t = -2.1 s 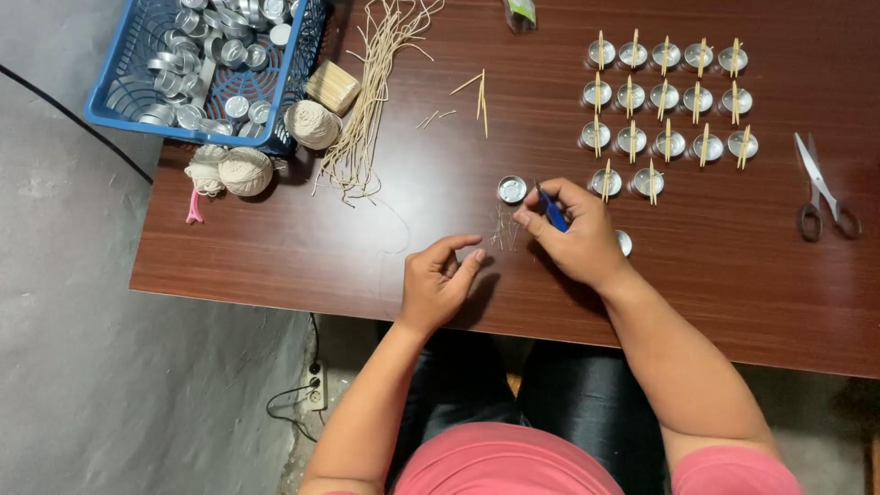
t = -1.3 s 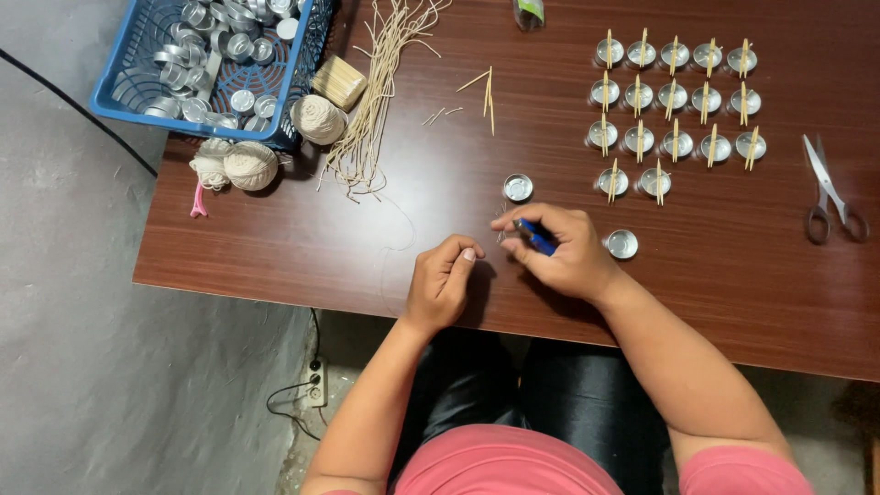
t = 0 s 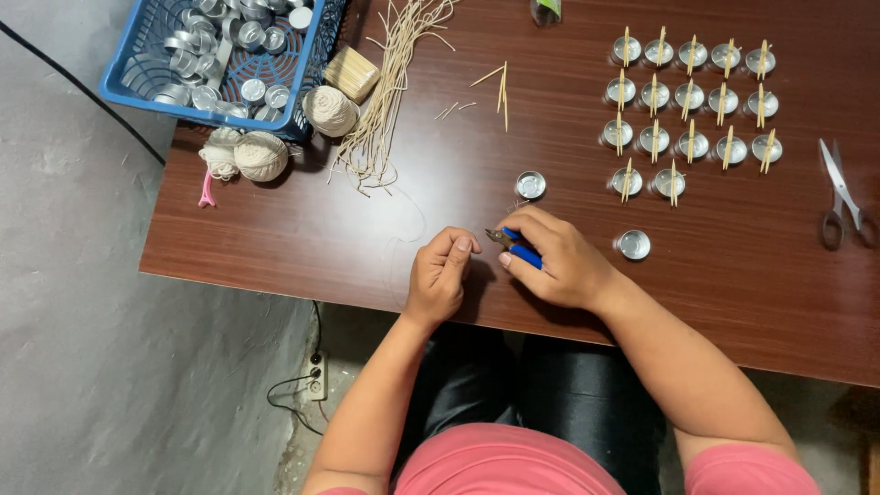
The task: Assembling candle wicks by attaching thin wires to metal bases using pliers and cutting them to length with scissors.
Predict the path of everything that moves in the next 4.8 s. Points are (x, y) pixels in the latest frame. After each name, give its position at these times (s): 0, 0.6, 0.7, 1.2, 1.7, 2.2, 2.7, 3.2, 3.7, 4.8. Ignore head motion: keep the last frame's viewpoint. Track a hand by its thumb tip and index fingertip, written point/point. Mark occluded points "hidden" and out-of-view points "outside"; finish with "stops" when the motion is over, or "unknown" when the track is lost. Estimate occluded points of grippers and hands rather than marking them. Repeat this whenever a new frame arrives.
blue-handled cutting pliers: (516, 247) (513, 253) (514, 254) (517, 253) (516, 264) (557, 223) (566, 205) (554, 227) (533, 246) (519, 248)
left hand: (463, 238)/(480, 255) (475, 239)/(490, 253) (477, 239)/(492, 254) (477, 239)/(488, 256) (493, 255)/(494, 249) (491, 249)/(495, 247) (492, 251)/(494, 242) (499, 255)/(503, 250) (502, 252)/(513, 258) (479, 237)/(496, 245)
right hand: (502, 254)/(497, 233) (501, 262)/(498, 244) (501, 261)/(499, 246) (508, 258)/(504, 245) (508, 272)/(509, 260) (519, 233)/(525, 215) (550, 214)/(551, 198) (520, 232)/(528, 222) (507, 241)/(511, 244) (504, 263)/(499, 249)

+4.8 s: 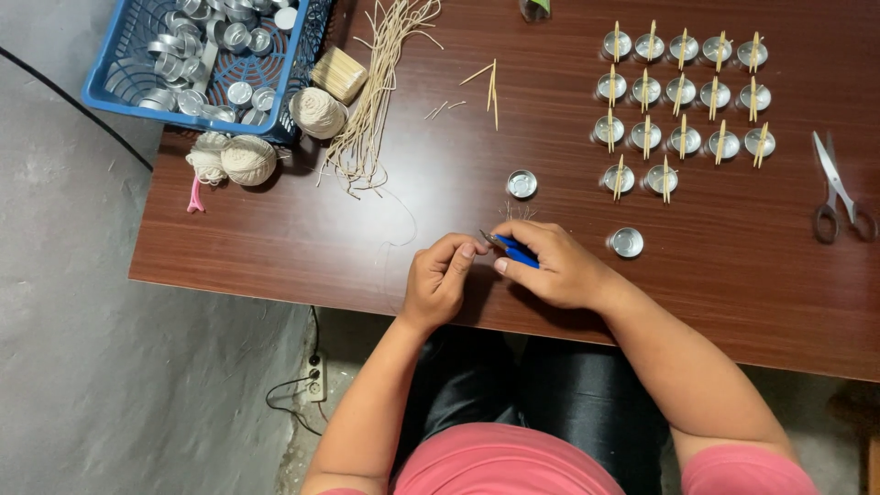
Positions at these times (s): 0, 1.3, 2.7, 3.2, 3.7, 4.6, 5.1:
blue-handled cutting pliers: (512, 249) (516, 252) (561, 214) (565, 198) (530, 243) (549, 215) (506, 251)
left hand: (470, 238)/(488, 246) (479, 241)/(496, 253) (485, 251)/(490, 251) (481, 248)/(485, 249) (485, 250)/(497, 262) (458, 236)/(477, 254) (467, 237)/(484, 256)
right hand: (496, 264)/(491, 250) (500, 262)/(499, 257) (524, 214)/(536, 203) (544, 204)/(550, 185) (496, 248)/(510, 238) (522, 224)/(524, 203) (493, 262)/(491, 239)

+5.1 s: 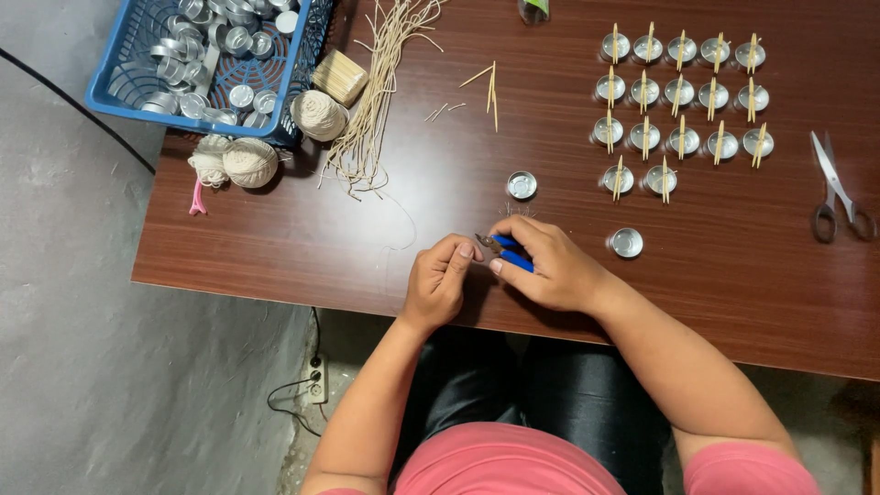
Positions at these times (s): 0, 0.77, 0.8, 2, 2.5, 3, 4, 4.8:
blue-handled cutting pliers: (506, 252) (510, 253) (512, 253) (557, 214) (567, 201) (525, 252) (515, 241) (517, 244)
left hand: (467, 238)/(484, 257) (472, 241)/(487, 259) (471, 241)/(486, 259) (490, 253)/(491, 242) (491, 257)/(483, 262) (505, 277)/(487, 280) (466, 237)/(484, 240) (474, 240)/(492, 243)
right hand: (494, 263)/(491, 240) (501, 260)/(495, 251) (502, 260)/(496, 251) (522, 219)/(527, 206) (547, 198)/(552, 188) (489, 254)/(501, 253) (498, 245)/(501, 227) (501, 253)/(502, 241)

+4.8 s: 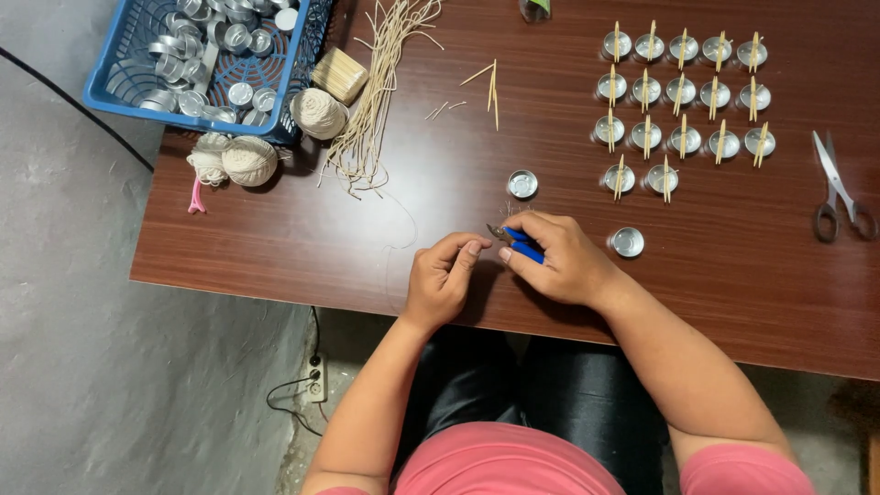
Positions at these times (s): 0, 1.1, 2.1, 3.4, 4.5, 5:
blue-handled cutting pliers: (518, 243) (520, 245) (514, 267) (557, 203) (565, 215) (506, 249)
left hand: (475, 239)/(493, 242) (477, 238)/(495, 242) (491, 256)/(493, 253) (478, 244)/(483, 244) (460, 234)/(480, 245) (463, 243)/(480, 255)
right hand: (503, 252)/(503, 240) (506, 251)/(504, 242) (504, 277)/(506, 274) (554, 211)/(544, 192) (532, 206)/(539, 197) (494, 258)/(492, 235)

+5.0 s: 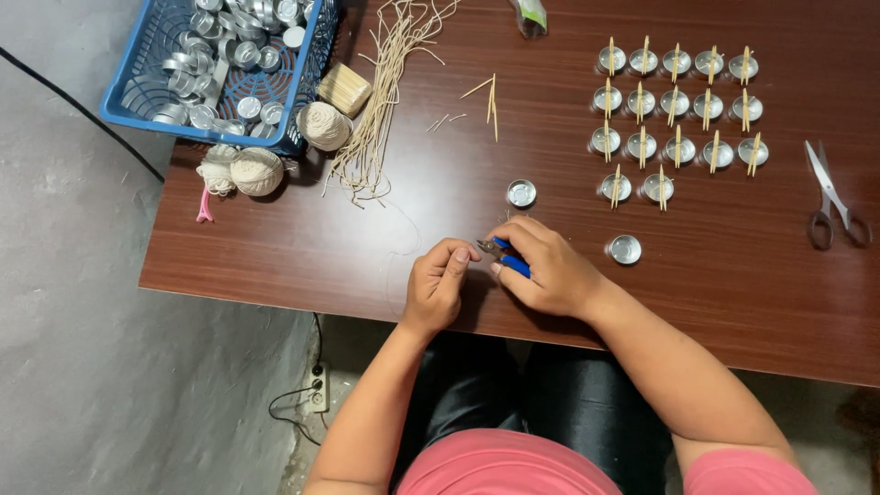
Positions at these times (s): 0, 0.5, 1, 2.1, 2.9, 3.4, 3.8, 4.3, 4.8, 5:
blue-handled cutting pliers: (505, 256) (505, 260) (506, 261) (542, 235) (561, 216) (555, 222) (513, 257) (554, 219) (505, 255) (504, 256)
left hand: (463, 250)/(479, 262) (471, 246)/(486, 260) (470, 250)/(484, 264) (493, 261)/(495, 258) (491, 261)/(488, 255) (486, 261)/(486, 257) (492, 270)/(493, 266) (464, 241)/(480, 252) stops
right hand: (493, 264)/(490, 242) (495, 270)/(488, 251) (506, 268)/(496, 257) (508, 238)/(512, 228) (538, 220)/(537, 206) (532, 221)/(531, 209) (492, 255)/(494, 254) (526, 214)/(532, 207) (495, 265)/(492, 246) (494, 270)/(489, 250)

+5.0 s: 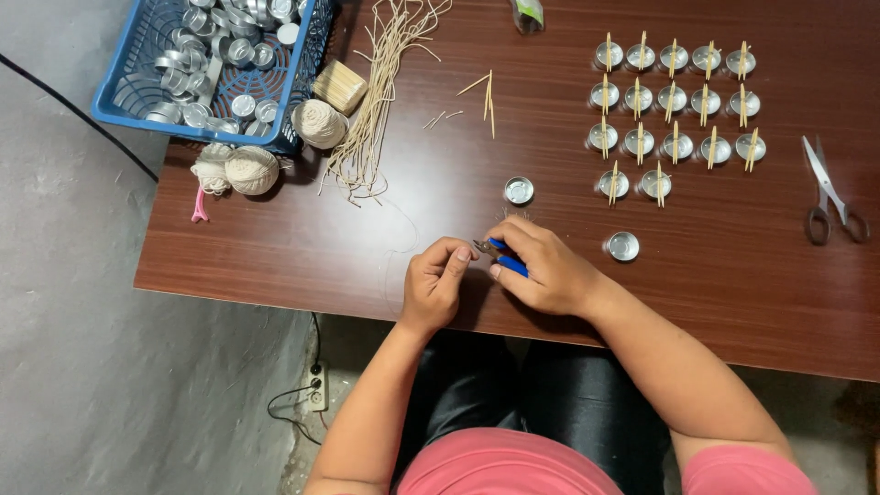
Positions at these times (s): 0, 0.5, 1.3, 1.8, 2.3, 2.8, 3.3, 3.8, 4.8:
blue-handled cutting pliers: (502, 254) (505, 258) (506, 268) (537, 240) (546, 230) (565, 202) (519, 253) (548, 219) (506, 259)
left hand: (464, 243)/(478, 255) (467, 249)/(479, 262) (473, 251)/(476, 250) (490, 260)/(492, 258) (486, 259)/(488, 258) (479, 256)/(482, 257) (491, 266)/(490, 264) (458, 239)/(474, 248) (469, 253)/(481, 264)
right hand: (492, 268)/(487, 248) (498, 265)/(491, 253) (501, 275)/(503, 267) (503, 243)/(509, 237) (514, 234)/(518, 225) (549, 202)/(556, 191) (492, 250)/(500, 253) (522, 224)/(528, 211) (501, 268)/(492, 255)

